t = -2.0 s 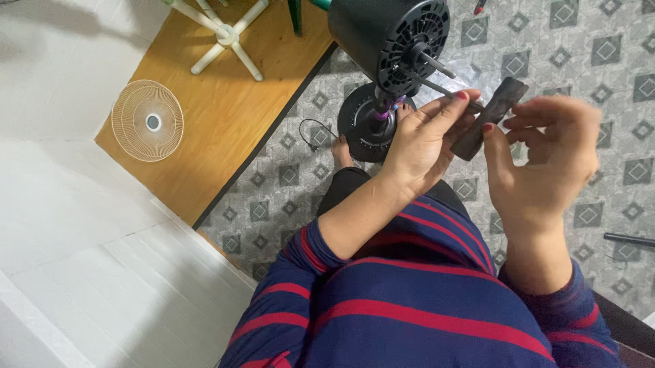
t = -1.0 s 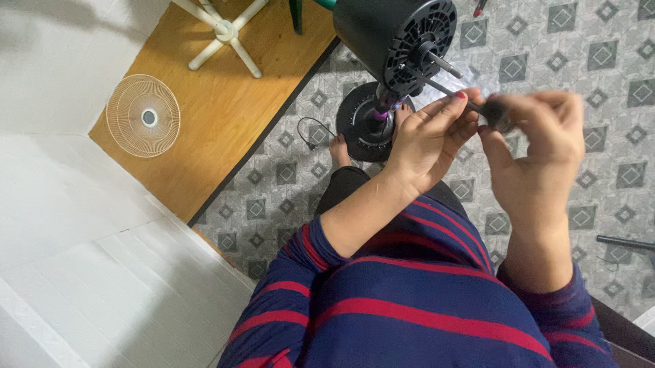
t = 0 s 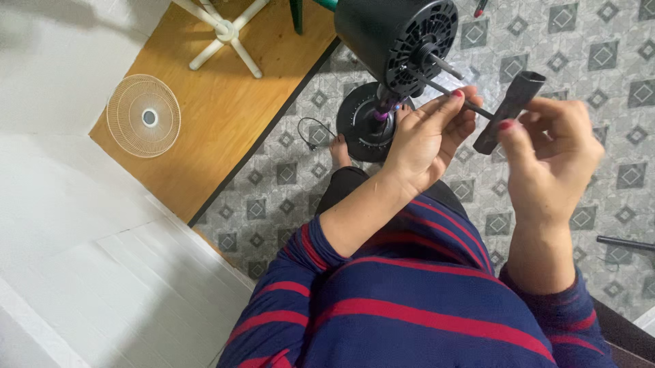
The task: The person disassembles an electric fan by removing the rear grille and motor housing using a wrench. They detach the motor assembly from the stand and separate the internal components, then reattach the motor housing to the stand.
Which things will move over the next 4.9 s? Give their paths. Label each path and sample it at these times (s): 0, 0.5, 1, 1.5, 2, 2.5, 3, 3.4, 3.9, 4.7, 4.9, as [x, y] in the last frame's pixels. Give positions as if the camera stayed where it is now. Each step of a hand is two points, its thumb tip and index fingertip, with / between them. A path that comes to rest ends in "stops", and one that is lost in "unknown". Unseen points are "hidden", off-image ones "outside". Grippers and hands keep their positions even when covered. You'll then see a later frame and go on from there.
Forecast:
right hand: [507, 124]/[522, 108] [538, 119]/[551, 114] [523, 125]/[527, 125] [495, 137]/[500, 109] [494, 134]/[513, 121] [521, 167]/[503, 137] [511, 150]/[496, 135] [498, 147]/[489, 117] [512, 119]/[495, 136] [512, 140]/[505, 125] [539, 135]/[555, 112]

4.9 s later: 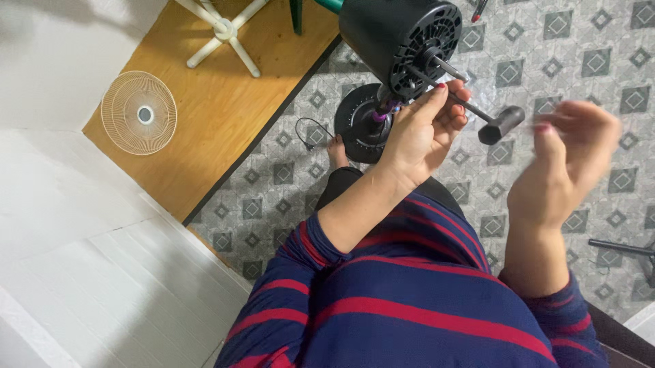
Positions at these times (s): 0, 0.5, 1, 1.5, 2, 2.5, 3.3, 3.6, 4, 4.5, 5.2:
black T-handle socket wrench: [489, 121] [561, 138] [587, 157] [596, 157] [620, 130] [610, 99] [492, 110] [486, 97] [497, 119] [487, 118] [520, 85]
left hand: [441, 90]/[459, 88] [492, 143]/[511, 111] [362, 92]/[373, 85] [404, 101]/[414, 97] [353, 85]/[358, 69] [319, 162]/[320, 159] [435, 112]/[434, 108] [405, 121]/[399, 118] [398, 119]/[394, 114] [399, 121]/[397, 121] [447, 164]/[450, 152]
right hand: [537, 133]/[552, 110] [554, 114]/[540, 116] [573, 137]/[575, 136] [582, 137]/[588, 139] [615, 114]/[613, 133] [606, 97]/[607, 101] [480, 123]/[485, 120] [473, 108]/[473, 108] [483, 131]/[480, 129] [477, 129]/[472, 123] [502, 103]/[499, 101]

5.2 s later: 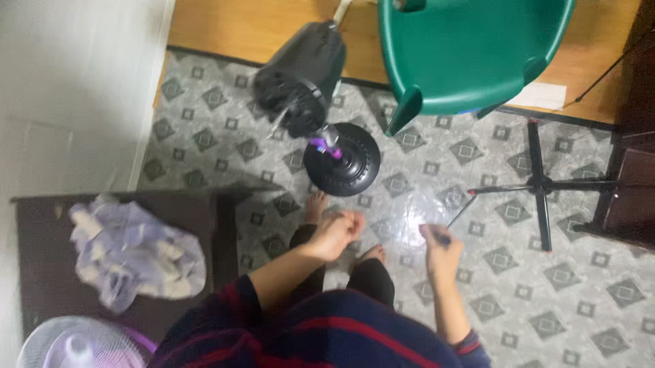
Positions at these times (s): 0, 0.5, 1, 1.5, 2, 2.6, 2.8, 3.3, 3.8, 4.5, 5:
black T-handle socket wrench: [444, 231] [340, 157] [265, 161] [260, 148] [293, 137] [381, 203] [436, 250] [502, 324] outside outside outside
black stand fan with motor housing: [301, 84] [301, 84] [301, 84] [301, 84] [301, 84] [355, 144] [405, 173] [477, 227] [480, 205] [439, 156] [424, 180]
small silver screw: hidden [230, 142] [226, 139] [223, 130] hidden hidden hidden hidden hidden hidden hidden
left hand: [352, 219]/[362, 215] [231, 140]/[235, 128] [222, 136]/[199, 107] [222, 128]/[199, 112] [184, 86]/[176, 71] [297, 144]/[302, 117] [369, 177]/[381, 153] [489, 270]/[500, 251] [494, 248]/[509, 232] [449, 203]/[459, 192] [439, 219]/[448, 204]
right hand: [423, 227]/[424, 225] [309, 157]/[311, 146] [238, 152]/[241, 133] [235, 144]/[232, 126] [272, 132]/[268, 130] [372, 179]/[374, 176] [432, 224]/[433, 220] [504, 303]/[503, 301] outside outside outside

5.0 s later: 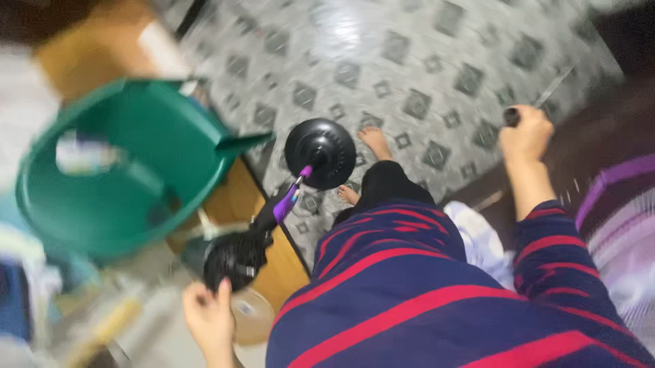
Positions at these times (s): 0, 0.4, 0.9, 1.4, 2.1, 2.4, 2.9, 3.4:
black T-handle socket wrench: [522, 110] [212, 195] [190, 212] [195, 211] [173, 223] [178, 224] [196, 207] [193, 207]
black stand fan with motor housing: [233, 261] [73, 367] outside outside outside outside [98, 334] [126, 313]
left hand: [228, 283]/[210, 290] [164, 302]/[137, 312] [112, 307]/[83, 318] [118, 314]/[94, 326] [115, 310]/[81, 340] [103, 332]/[105, 330] [120, 285]/[146, 244] [150, 249]/[165, 227]
right hand: [513, 117]/[511, 109] [191, 231]/[180, 220] [158, 255]/[161, 249] [173, 249]/[168, 241] [162, 275]/[162, 249] [166, 273]/[164, 249] [181, 259]/[171, 245] [169, 263]/[165, 246]

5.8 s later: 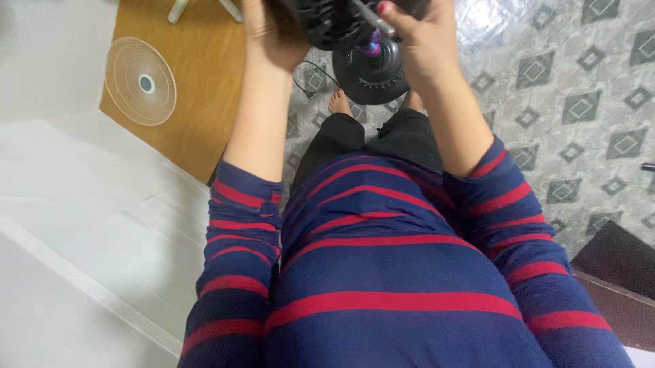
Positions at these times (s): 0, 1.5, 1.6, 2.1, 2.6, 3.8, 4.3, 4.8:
black T-handle socket wrench: [411, 6] [521, 261] [521, 261] hidden hidden hidden hidden hidden
black stand fan with motor housing: [333, 15] outside outside outside outside outside outside outside
right hand: [380, 6]/outside [495, 277]/[514, 277] [493, 279]/[516, 275] [487, 105]/[572, 23] [389, 36]/outside outside [418, 15]/outside outside

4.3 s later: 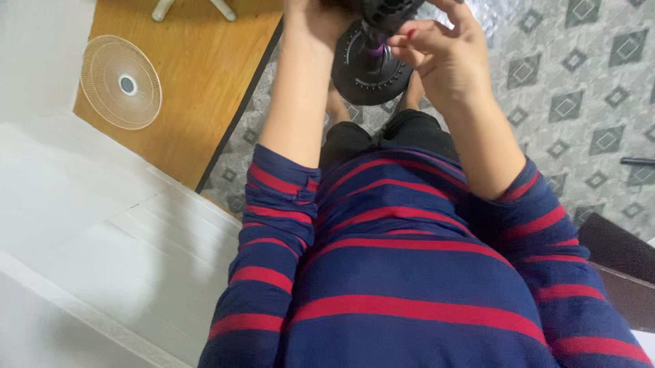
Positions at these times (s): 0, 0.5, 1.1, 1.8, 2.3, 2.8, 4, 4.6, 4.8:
black stand fan with motor housing: [377, 10] outside outside outside outside outside outside outside outside
right hand: [416, 35]/outside [413, 16]/[422, 6] [404, 26]/[435, 7] [393, 55]/outside [382, 45]/outside [385, 36]/outside [372, 35]/outside [374, 32]/outside [377, 29]/outside

